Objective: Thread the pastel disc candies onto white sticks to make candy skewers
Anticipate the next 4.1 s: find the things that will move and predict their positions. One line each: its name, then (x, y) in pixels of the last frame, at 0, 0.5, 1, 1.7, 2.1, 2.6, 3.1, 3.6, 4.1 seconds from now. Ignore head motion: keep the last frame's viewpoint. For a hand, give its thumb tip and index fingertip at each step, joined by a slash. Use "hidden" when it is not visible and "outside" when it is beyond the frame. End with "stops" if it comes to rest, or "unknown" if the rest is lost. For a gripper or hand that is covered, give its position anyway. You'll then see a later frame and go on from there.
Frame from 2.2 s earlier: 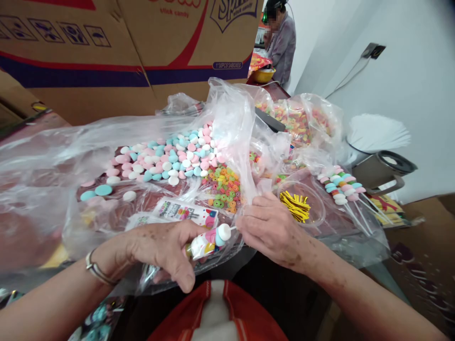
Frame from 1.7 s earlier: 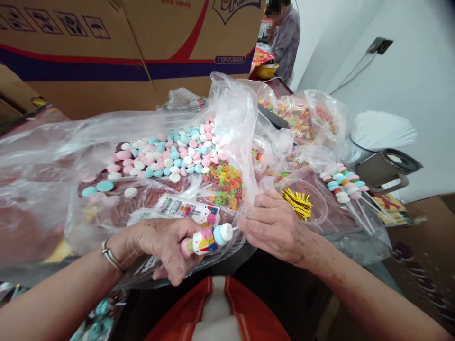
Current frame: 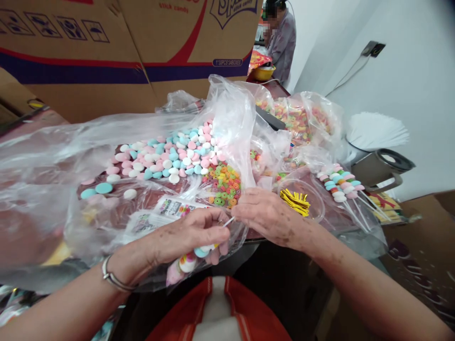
pastel candy skewer: (197, 255) (197, 258) (209, 236) (203, 256) (201, 247) (225, 233) (222, 228) (213, 237) (215, 237)
clear printed candy wrapper: (195, 258) (197, 259) (209, 236) (202, 257) (199, 249) (225, 233) (222, 228) (212, 238) (214, 238)
left hand: (234, 237)/(231, 238) (232, 221)/(220, 233) (224, 204)/(220, 215) (228, 222)/(234, 246) (232, 223)/(219, 247) unknown
right hand: (235, 220)/(235, 227) (231, 224)/(234, 232) (219, 223)/(225, 223) (231, 225)/(227, 235) (244, 219)/(233, 214) (239, 237)/(245, 244) (300, 200)/(296, 200) (303, 197)/(296, 197) (300, 194)/(296, 198)

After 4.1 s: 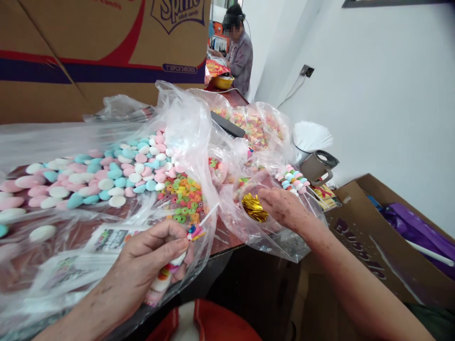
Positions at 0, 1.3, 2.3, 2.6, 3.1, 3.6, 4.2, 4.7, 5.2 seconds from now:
pastel candy skewer: (167, 272) (177, 266) (173, 208) (172, 187) (120, 225) hidden hidden hidden hidden
clear printed candy wrapper: (166, 274) (176, 268) (173, 208) (172, 187) (120, 225) hidden hidden hidden hidden
clear printed candy wrapper: hidden hidden hidden hidden hidden (140, 248) (135, 254) (133, 254) (119, 251)
gold twist tie: (257, 196) (198, 229) (182, 228) (175, 228) (103, 286) hidden hidden hidden hidden
left hand: (197, 239)/(183, 251) (201, 227)/(194, 236) (189, 229)/(200, 224) (83, 192)/(151, 189) (123, 234)/(122, 221) unknown
right hand: (262, 200)/(260, 203) (205, 234)/(201, 244) (206, 204)/(204, 214) (184, 219)/(181, 235) (121, 277)/(121, 297) (165, 240)/(166, 239) (171, 240)/(168, 245) (157, 237)/(150, 223) (157, 233)/(152, 232)

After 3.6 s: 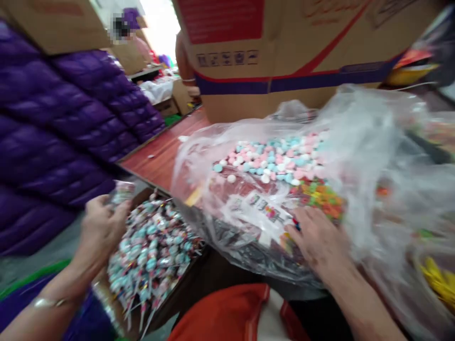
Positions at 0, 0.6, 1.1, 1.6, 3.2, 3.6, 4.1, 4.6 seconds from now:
pastel candy skewer: hidden hidden hidden hidden outside (396, 244) (383, 262) (351, 249)
clear printed candy wrapper: (270, 212) (264, 213) (276, 215) (273, 207) (294, 213) (294, 214) (297, 226) (296, 237)
left hand: (129, 209)/(108, 220) (193, 201)/(197, 196) (280, 209)/(281, 212) (287, 212)/(275, 217) (304, 211)/(299, 217) (306, 214)/(300, 221) (312, 224)/(298, 231) (325, 260)/(307, 257)
right hand: (290, 219)/(290, 219) (292, 223)/(286, 224) (296, 214)/(295, 201) (304, 212)/(297, 209) unknown

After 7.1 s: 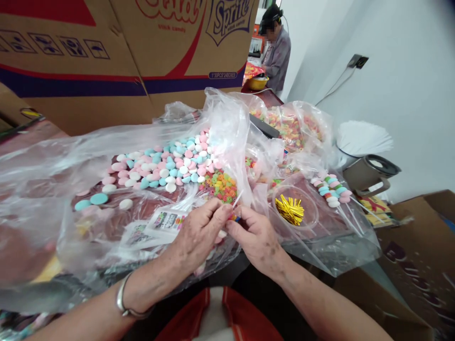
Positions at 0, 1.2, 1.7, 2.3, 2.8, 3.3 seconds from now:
pastel candy skewer: (215, 242) (200, 264) (216, 234) (217, 241) (223, 244) (229, 243)
clear printed candy wrapper: (213, 245) (198, 266) (216, 234) (216, 243) (223, 245) (228, 245)
gold twist tie: hidden hidden hidden hidden (292, 195) (245, 211)
right hand: (222, 224)/(225, 225) (240, 250)/(229, 239) (284, 204)/(284, 216) (296, 198)/(291, 200) (298, 199)/(292, 202) (254, 222)/(249, 226)

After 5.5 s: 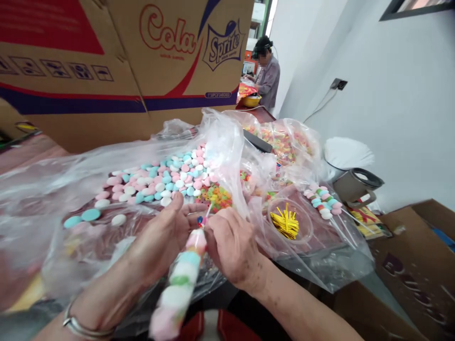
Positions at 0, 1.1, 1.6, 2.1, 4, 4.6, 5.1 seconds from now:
pastel candy skewer: (182, 282) (87, 240) hidden hidden hidden hidden hidden
clear printed candy wrapper: (182, 282) (87, 240) hidden hidden hidden hidden hidden
pastel candy skewer: hidden hidden hidden hidden (342, 193) (261, 227) (247, 243)
clear printed candy wrapper: hidden (174, 242) (172, 235) (171, 237) hidden (200, 238) (207, 253)
left hand: (188, 190)/(208, 207) (118, 263)/(112, 249) unknown
right hand: (211, 226)/(208, 233) (158, 257)/(152, 266) (204, 229)/(200, 227) (200, 227)/(199, 233) (368, 216)/(362, 218) (308, 233)/(295, 229) (289, 236)/(278, 237)

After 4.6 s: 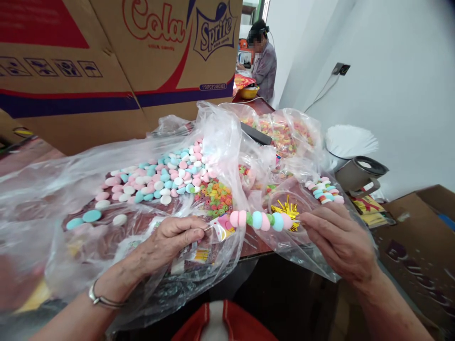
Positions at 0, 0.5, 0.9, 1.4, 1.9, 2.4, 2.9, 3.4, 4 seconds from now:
pastel candy skewer: (261, 221) (247, 237) (234, 252) (230, 258) (225, 259) (222, 257) (202, 282) (211, 266) (200, 282)
clear printed candy wrapper: (199, 235) (207, 249) (207, 262) (209, 267) (214, 266) (219, 260) (201, 286) (210, 270) (196, 288)
left hand: (205, 232)/(207, 243) (215, 250)/(214, 258) (230, 277)/(219, 274) (237, 292)/(220, 273) (242, 294)/(228, 263) (245, 279)/(233, 259) (236, 232)/(230, 264) (231, 221)/(226, 239) (226, 245)/(227, 269)
right hand: (308, 225)/(295, 222) (290, 229)/(278, 230) (268, 238)/(268, 249) (263, 236)/(271, 251) (255, 243)/(257, 252) (243, 246)/(245, 252) (245, 221)/(236, 212) (219, 247)/(225, 237) (226, 246)/(223, 248)

